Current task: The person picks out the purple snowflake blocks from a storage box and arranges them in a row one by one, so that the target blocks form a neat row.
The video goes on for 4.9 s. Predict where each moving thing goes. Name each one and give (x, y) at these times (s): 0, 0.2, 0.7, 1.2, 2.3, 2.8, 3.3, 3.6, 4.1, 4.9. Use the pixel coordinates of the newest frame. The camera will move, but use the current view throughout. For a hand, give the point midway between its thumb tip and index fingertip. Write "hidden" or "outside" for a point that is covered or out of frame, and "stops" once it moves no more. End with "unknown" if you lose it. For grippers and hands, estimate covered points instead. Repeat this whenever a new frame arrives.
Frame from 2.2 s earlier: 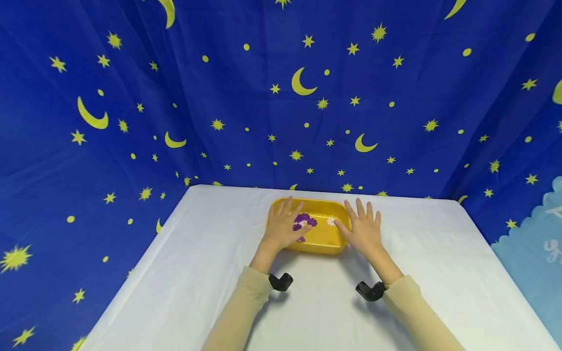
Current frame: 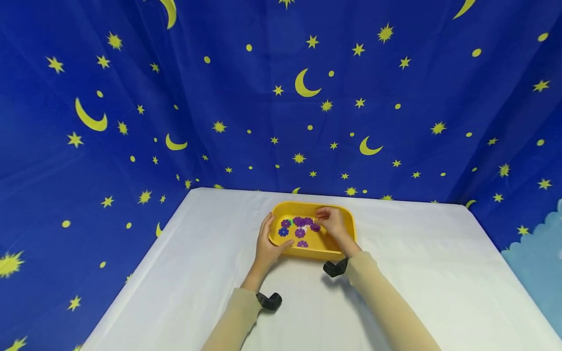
purple snowflake block: (315, 227) (315, 227) (315, 227) (315, 227) (314, 226) (316, 217) (318, 212) (322, 210) (334, 213) (354, 208)
right hand: (314, 219) (314, 219) (314, 224) (311, 226) (310, 221) (312, 215) (314, 209) (318, 208) (331, 211) (351, 207)

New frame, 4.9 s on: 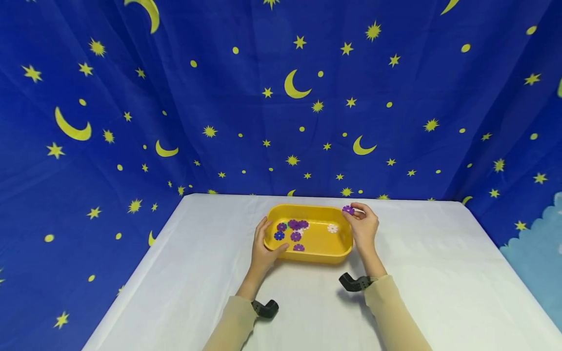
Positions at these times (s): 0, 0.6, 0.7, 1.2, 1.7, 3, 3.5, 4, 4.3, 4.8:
purple snowflake block: (349, 210) (356, 214) (355, 214) (358, 222) (358, 223) (357, 228) stops
right hand: (346, 209) (353, 213) (353, 214) (355, 222) (355, 222) (360, 222) (362, 217) (359, 209) (349, 206) (334, 203)

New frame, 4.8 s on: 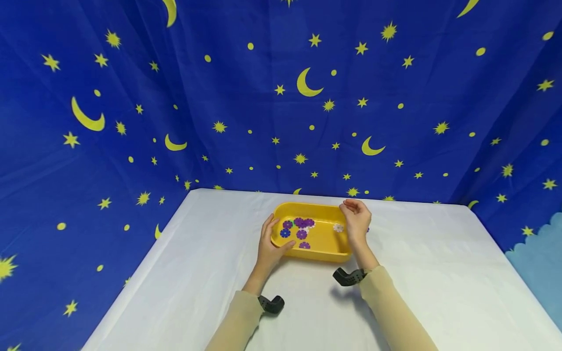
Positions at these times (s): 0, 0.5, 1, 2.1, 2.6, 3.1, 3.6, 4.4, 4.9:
purple snowflake block: (299, 222) (299, 222) (299, 222) (299, 223) (299, 223) (298, 223) (296, 221) (299, 211) (307, 209)
right hand: (342, 202) (323, 202) (308, 203) (296, 218) (297, 218) (296, 222) (293, 221) (295, 210) (304, 208)

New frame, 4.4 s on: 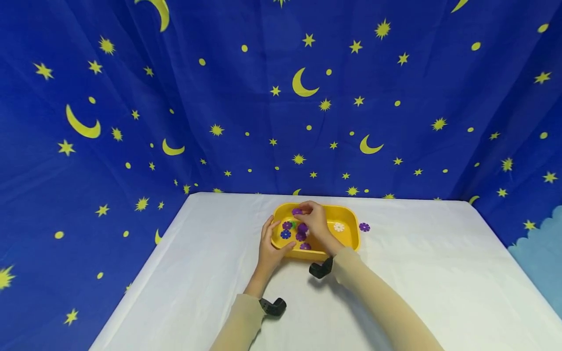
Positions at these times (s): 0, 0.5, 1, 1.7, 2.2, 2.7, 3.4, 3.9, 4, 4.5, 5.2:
purple snowflake block: (298, 212) (306, 210) (319, 211) (340, 213) (360, 211) (371, 216) (375, 224) (375, 226) stops
right hand: (295, 211) (303, 209) (318, 210) (339, 212) (361, 211) (371, 215) (375, 223) (374, 224) (374, 224) (376, 224) (380, 223)

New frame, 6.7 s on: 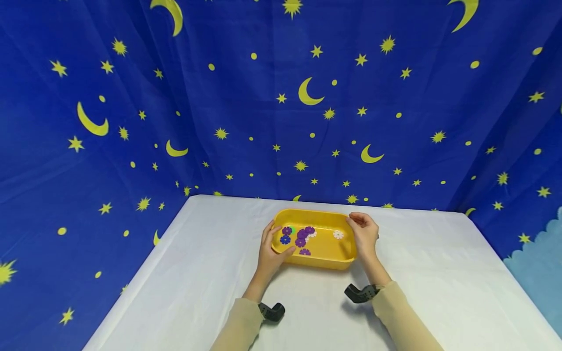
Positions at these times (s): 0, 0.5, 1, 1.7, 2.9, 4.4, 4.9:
right hand: (347, 216) (324, 216) (312, 217) (302, 219) (297, 231) (303, 222) (310, 219)

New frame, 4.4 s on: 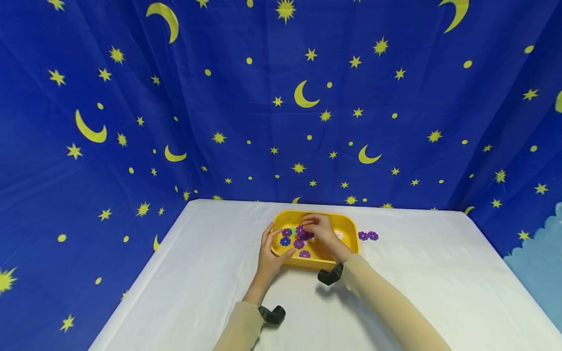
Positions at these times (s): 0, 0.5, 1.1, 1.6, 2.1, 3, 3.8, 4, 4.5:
purple snowflake block: (300, 230) (307, 228) (330, 223) (342, 223) (363, 219) (382, 228) (384, 234) stops
right hand: (301, 224) (309, 221) (333, 218) (346, 219) (368, 216) (387, 224) (388, 231) stops

